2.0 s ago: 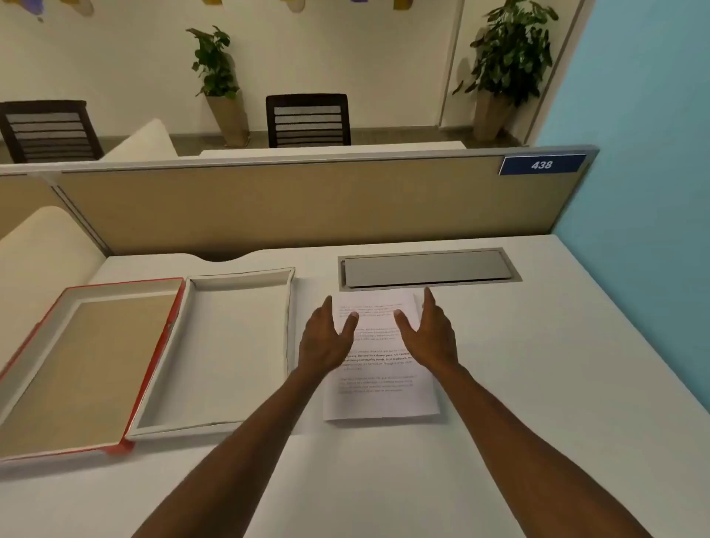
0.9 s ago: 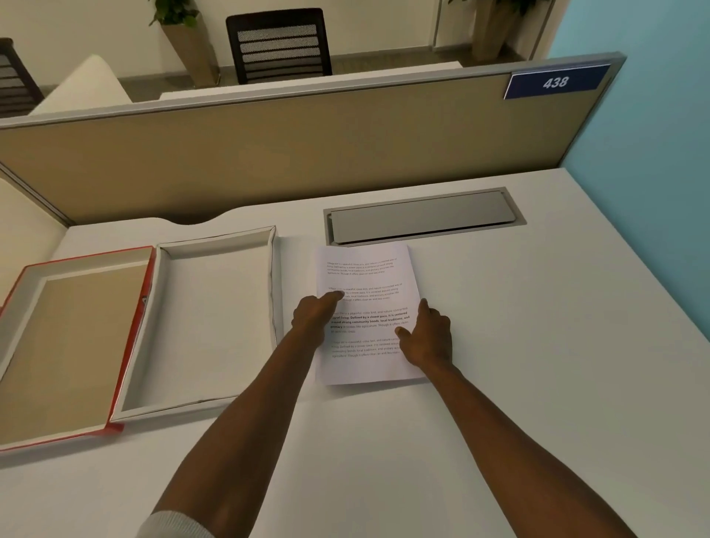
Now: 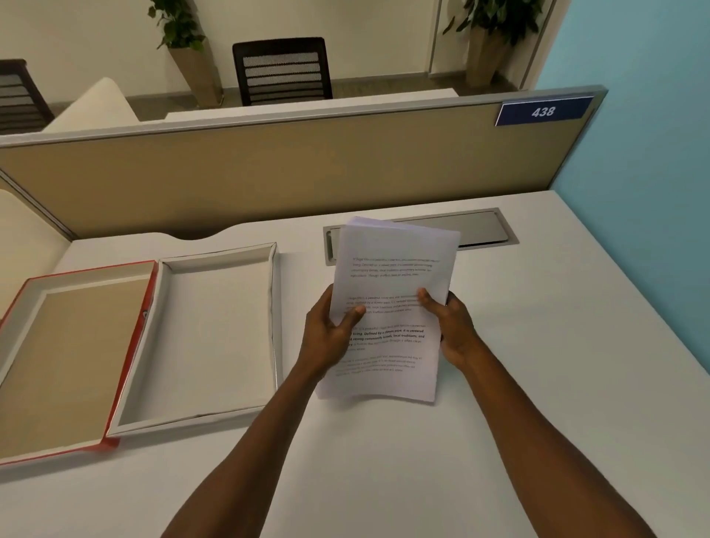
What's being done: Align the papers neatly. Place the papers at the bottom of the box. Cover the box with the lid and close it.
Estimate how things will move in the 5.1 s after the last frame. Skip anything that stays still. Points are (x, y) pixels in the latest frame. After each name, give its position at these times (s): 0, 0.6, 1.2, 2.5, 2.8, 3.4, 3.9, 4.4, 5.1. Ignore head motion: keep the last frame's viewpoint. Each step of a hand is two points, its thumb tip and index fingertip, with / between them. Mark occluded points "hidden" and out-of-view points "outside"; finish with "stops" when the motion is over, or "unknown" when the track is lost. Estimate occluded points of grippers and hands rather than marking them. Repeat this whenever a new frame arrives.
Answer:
stack of printed papers: (388, 314) (389, 305) (396, 309) (197, 324) (201, 320) (204, 324) (205, 327) (193, 333) (193, 333)
left hand: (362, 304)/(354, 283) (354, 318)/(336, 289) (352, 326)/(339, 297) (148, 326)/(155, 314) (154, 330)/(168, 317) (169, 332)/(166, 317) (183, 344)/(166, 312) (152, 346)/(142, 326) outside
right hand: (417, 292)/(417, 287) (415, 310)/(431, 283) (421, 327)/(437, 293) (238, 311)/(255, 303) (232, 309)/(255, 303) (235, 318)/(254, 308) (227, 346)/(242, 305) (184, 354)/(200, 328) (102, 437)/(106, 401)

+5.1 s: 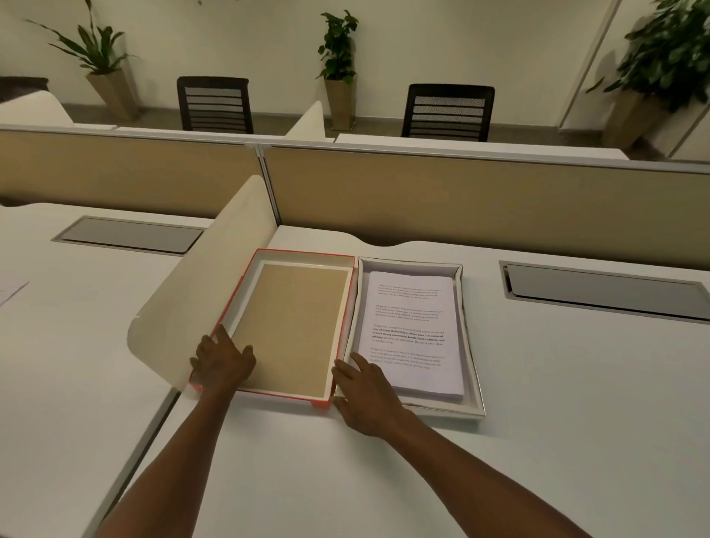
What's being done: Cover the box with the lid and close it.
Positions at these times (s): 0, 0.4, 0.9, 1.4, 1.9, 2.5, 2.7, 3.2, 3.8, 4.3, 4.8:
orange-edged box lid: (283, 324) (285, 323) (290, 301) (336, 291) (376, 303) (414, 316) (413, 320) (411, 324) (411, 328) stops
left hand: (249, 350)/(217, 331) (221, 339)/(217, 327) (248, 307)/(250, 271) (330, 289)/(311, 264) (338, 325)/(332, 338) (371, 342)/(347, 319) (375, 348)/(346, 319) (373, 353)/(344, 323) (371, 352)/(342, 324) (369, 354)/(342, 325) (377, 328)/(360, 299)
right hand: (334, 396)/(334, 367) (331, 395)/(338, 362) (308, 281)/(311, 284) (341, 263)/(340, 263) (430, 274)/(430, 277) (476, 338)/(476, 327) (471, 353)/(471, 335) (471, 360)/(477, 343) (465, 364)/(479, 343) (453, 367)/(473, 347) (442, 340)/(459, 317)

